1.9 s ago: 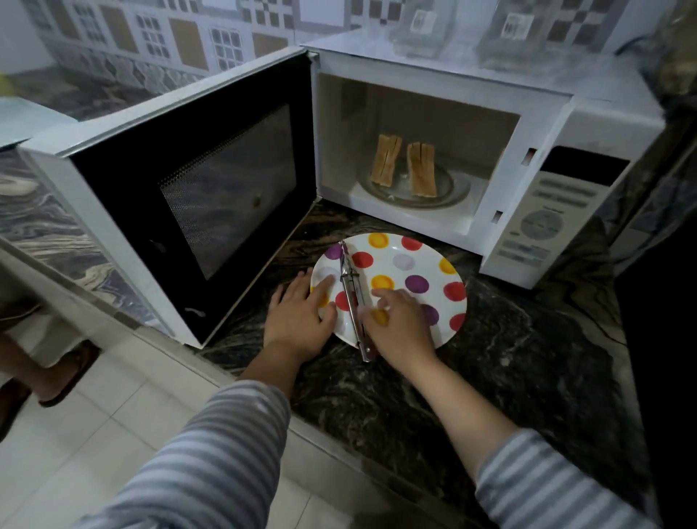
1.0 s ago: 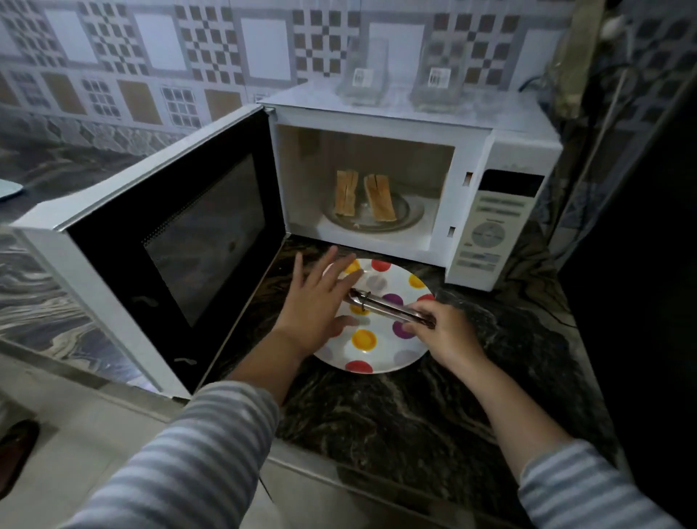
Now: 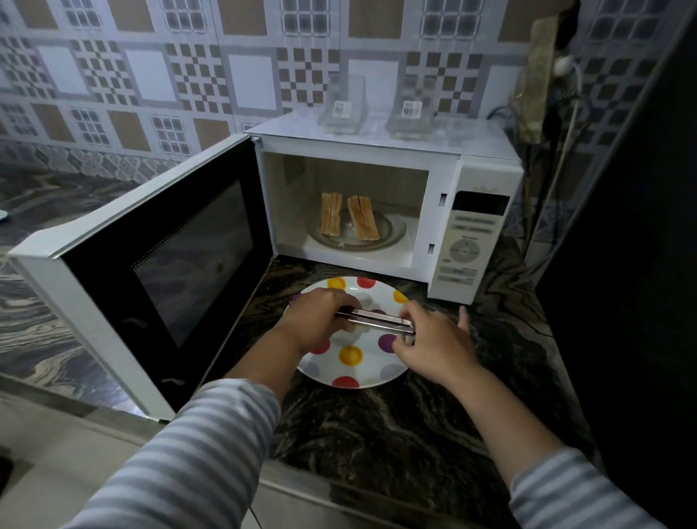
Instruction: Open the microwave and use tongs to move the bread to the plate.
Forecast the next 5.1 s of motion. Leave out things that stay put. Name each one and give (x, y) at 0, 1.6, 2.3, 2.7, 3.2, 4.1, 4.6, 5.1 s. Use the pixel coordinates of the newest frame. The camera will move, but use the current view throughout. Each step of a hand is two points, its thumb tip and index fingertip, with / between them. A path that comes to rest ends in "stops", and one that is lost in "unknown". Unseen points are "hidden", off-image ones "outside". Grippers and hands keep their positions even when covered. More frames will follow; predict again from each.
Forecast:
metal tongs: (362, 316) (334, 229) (351, 297) (339, 337) (363, 274) (369, 234) (377, 232) (382, 316)
triangular sandwich bread: (331, 214) (329, 210) (340, 268) (324, 313) (329, 321) stops
triangular sandwich bread: (363, 218) (363, 218) (363, 218) (363, 218) (363, 218) (362, 214) (369, 212) (364, 284)
left hand: (350, 326)/(364, 310) (311, 341)/(290, 305) (303, 337)/(290, 308) (292, 337)/(281, 308) (300, 335)/(281, 307) stops
right hand: (394, 333)/(399, 317) (336, 241)/(342, 244) (356, 312)/(365, 307) (345, 356)/(362, 344) (367, 301)/(383, 298) (372, 244)/(382, 249) (381, 242)/(394, 251) (390, 334)/(401, 318)

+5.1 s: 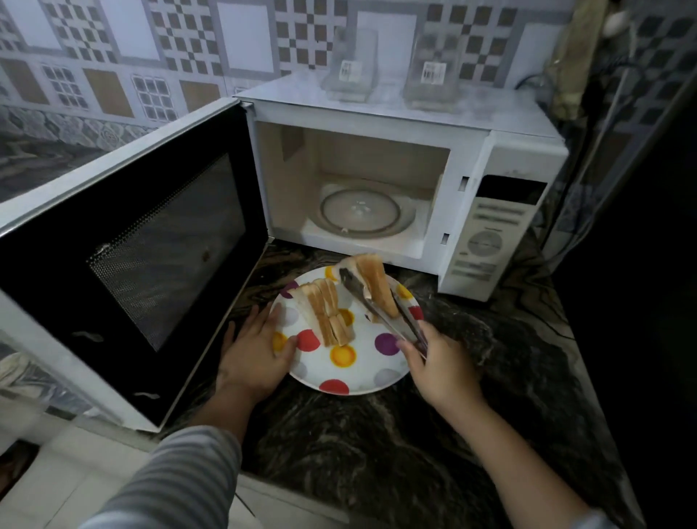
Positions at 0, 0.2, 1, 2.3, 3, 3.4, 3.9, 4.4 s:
metal tongs: (389, 314) (381, 327) (389, 299) (389, 305) (383, 298) (368, 302) (337, 305) (315, 337)
triangular sandwich bread: (371, 282) (365, 300) (371, 324) stops
left hand: (295, 331)/(278, 298) (294, 331)/(278, 297) (358, 313)/(343, 249) (360, 310)/(366, 280) (378, 316)/(385, 270) (361, 313)/(376, 274) (291, 307)/(295, 258) (293, 352)/(260, 317)
right hand: (398, 336)/(410, 317) (393, 348)/(406, 325) (416, 321)/(420, 321) (420, 330)/(428, 284) (416, 315)/(418, 300) (389, 315)/(390, 290) (361, 319)/(363, 297) (328, 361)/(338, 344)

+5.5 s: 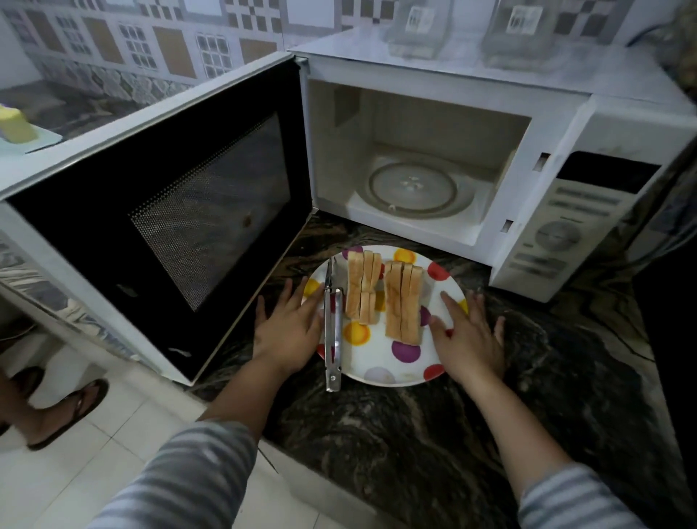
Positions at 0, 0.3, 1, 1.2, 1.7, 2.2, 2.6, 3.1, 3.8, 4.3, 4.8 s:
metal tongs: (333, 325) (341, 333) outside outside outside outside outside (41, 195) (31, 176) stops
triangular sandwich bread: (363, 285) (368, 293) (209, 502) outside outside outside (62, 220) (147, 200) (173, 197) stops
triangular sandwich bread: (403, 302) (413, 316) outside outside outside outside (42, 231) (150, 209) (194, 206) stops
polka dot plate: (384, 315) (387, 325) outside outside outside outside (77, 250) (162, 227) (199, 217) stops
microwave door: (191, 218) (191, 218) (191, 218) (191, 218) (191, 218) (191, 218) (191, 218) (191, 218) (191, 218) (191, 218) (210, 217)
left hand: (323, 306)/(322, 279) (323, 314)/(326, 289) outside/(134, 474) outside outside outside (14, 219)/(10, 196) (114, 202)/(126, 180) (145, 206)/(160, 186) (138, 145)/(158, 128) (130, 108)/(185, 72)
right hand: (433, 314)/(443, 290) (437, 321)/(441, 293) outside/(363, 502) outside outside (31, 327)/(66, 287) (124, 253)/(153, 232) (195, 225)/(218, 216) (216, 223)/(237, 214) (105, 173)/(137, 147) (63, 152)/(75, 79)

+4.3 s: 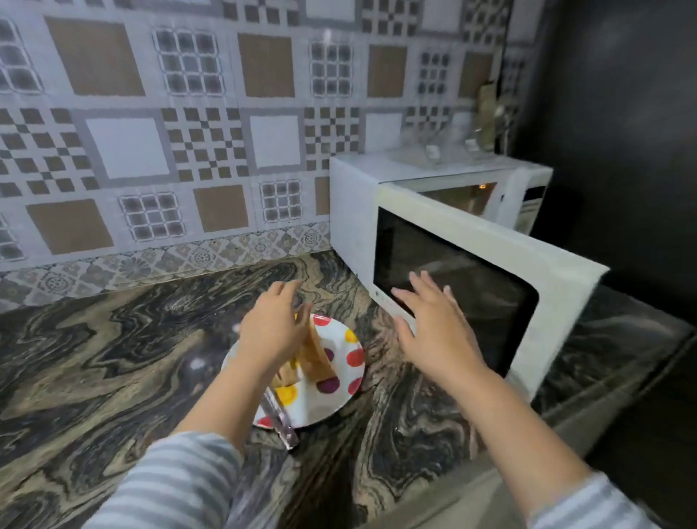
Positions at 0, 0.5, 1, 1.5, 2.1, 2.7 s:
microwave door: (463, 289) (453, 297) (469, 261) (444, 240) (431, 239) (431, 236)
left hand: (308, 297)/(300, 276) (486, 229)/(478, 201) (527, 206)/(509, 183) (506, 196)/(488, 166) (492, 191)/(466, 163) (480, 184)/(462, 164)
right hand: (396, 307)/(391, 278) (530, 257)/(534, 212) (569, 207)/(561, 180) (522, 182)/(517, 161) (507, 181)/(498, 162) (503, 177)/(499, 162)

